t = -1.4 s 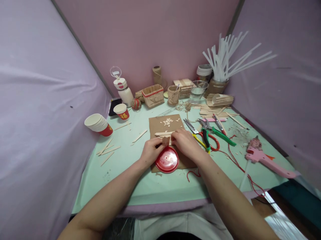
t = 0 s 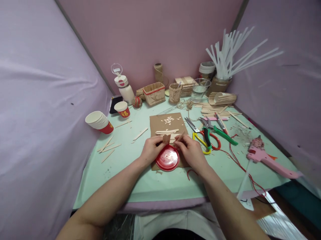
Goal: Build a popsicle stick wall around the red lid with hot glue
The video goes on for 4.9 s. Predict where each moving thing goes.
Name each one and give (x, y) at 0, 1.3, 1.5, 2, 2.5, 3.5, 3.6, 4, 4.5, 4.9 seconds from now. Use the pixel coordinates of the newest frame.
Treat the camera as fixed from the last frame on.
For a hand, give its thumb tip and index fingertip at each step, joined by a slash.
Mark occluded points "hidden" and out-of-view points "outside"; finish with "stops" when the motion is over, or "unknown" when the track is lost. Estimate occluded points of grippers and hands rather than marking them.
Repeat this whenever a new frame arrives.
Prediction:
wooden popsicle stick: (179, 138) (172, 138) (172, 138) stops
right hand: (177, 141)/(175, 141) (172, 142)/(168, 143) (173, 142)/(169, 143) (172, 142)/(168, 144) (171, 142)/(169, 145) (169, 143)/(166, 142) stops

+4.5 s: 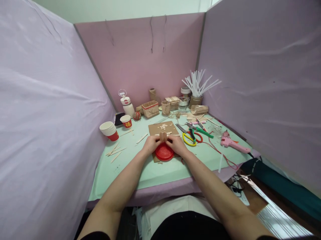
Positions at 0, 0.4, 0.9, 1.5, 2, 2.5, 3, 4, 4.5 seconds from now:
right hand: (166, 141)/(164, 141) (166, 141)/(163, 141) (169, 137)/(168, 139) (162, 135)/(161, 139) (163, 134)/(164, 137) (161, 137)/(163, 138) stops

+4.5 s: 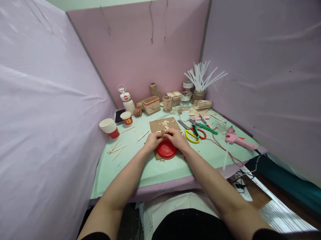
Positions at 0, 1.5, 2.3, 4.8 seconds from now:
red plastic lid: (167, 149) (168, 148) (168, 142) (169, 140)
left hand: (165, 137)/(165, 140) (168, 157)/(168, 154) (169, 148)/(166, 147) (168, 144)/(169, 146)
right hand: (164, 134)/(162, 135) (167, 129)/(167, 132) (174, 128)/(176, 132) (238, 137)/(241, 133)

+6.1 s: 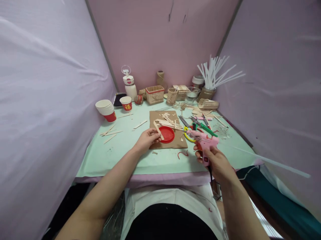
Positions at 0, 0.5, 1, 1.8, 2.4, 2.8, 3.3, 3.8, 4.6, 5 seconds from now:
pink hot glue gun: (205, 141) (192, 148) (187, 150) (187, 150) (192, 146) (191, 146) (193, 147) (191, 146) (188, 148) (185, 152)
wooden popsicle stick: (159, 131) (158, 130) (156, 131) (155, 130) (163, 138) (165, 136) (163, 134) (163, 135) (157, 131) (157, 131)
left hand: (162, 133)/(159, 133) (162, 132)/(159, 133) (157, 133)/(155, 132) (157, 132)/(156, 131) (165, 139)/(165, 141) (166, 139)/(166, 140) (165, 139)/(165, 138) (165, 139)/(165, 138) (160, 130)/(158, 133) (159, 131)/(158, 133)
right hand: (203, 146)/(198, 147) (189, 151)/(184, 157) (183, 155)/(178, 157) (183, 155)/(179, 156) (188, 150)/(184, 152) (189, 150)/(183, 153) (190, 150)/(184, 152) (189, 150)/(184, 148) (186, 152)/(178, 152) (183, 157)/(177, 156)

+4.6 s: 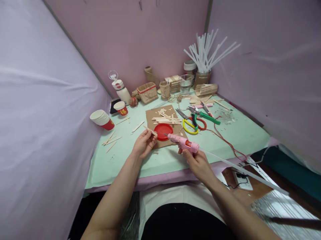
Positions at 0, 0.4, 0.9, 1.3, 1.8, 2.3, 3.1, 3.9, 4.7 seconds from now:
pink hot glue gun: (185, 143) (183, 148) (180, 151) (180, 151) (180, 151) (179, 151) (191, 151) (188, 154) (193, 148)
wooden popsicle stick: (151, 131) (151, 132) (153, 134) (153, 134) (153, 134) (153, 134) (150, 135) (151, 141) (150, 135)
left hand: (154, 130)/(153, 133) (154, 131)/(152, 134) (153, 132)/(151, 136) (154, 132)/(152, 136) (154, 133)/(152, 136) (154, 133)/(153, 136) (153, 135)/(152, 139) (154, 141)/(153, 145) (155, 136)/(154, 140)
right hand: (183, 149)/(177, 149) (180, 155)/(176, 154) (177, 158)/(174, 157) (177, 158)/(176, 157) (176, 157)/(177, 158) (176, 157)/(177, 159) (190, 152)/(181, 161) (187, 155)/(183, 168) (191, 149)/(190, 162)

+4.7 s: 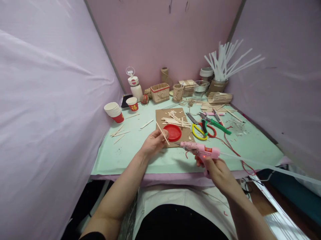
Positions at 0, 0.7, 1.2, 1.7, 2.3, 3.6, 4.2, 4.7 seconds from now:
pink hot glue gun: (204, 152) (222, 144) (224, 144) (224, 144) (224, 144) (249, 138) stops
wooden popsicle stick: (162, 133) (171, 135) stops
left hand: (168, 134)/(165, 138) (169, 135)/(172, 138) (170, 136)/(172, 138) (172, 137)/(172, 139) (172, 139)/(170, 140) (174, 138)/(172, 139) (170, 142)/(173, 137) (170, 139)/(172, 139)
right hand: (203, 153)/(199, 165) (220, 147)/(211, 156) (222, 147)/(213, 156) (223, 147)/(214, 156) (223, 146)/(214, 156) (242, 139)/(237, 145) (226, 138)/(227, 131) (174, 137)/(173, 136)

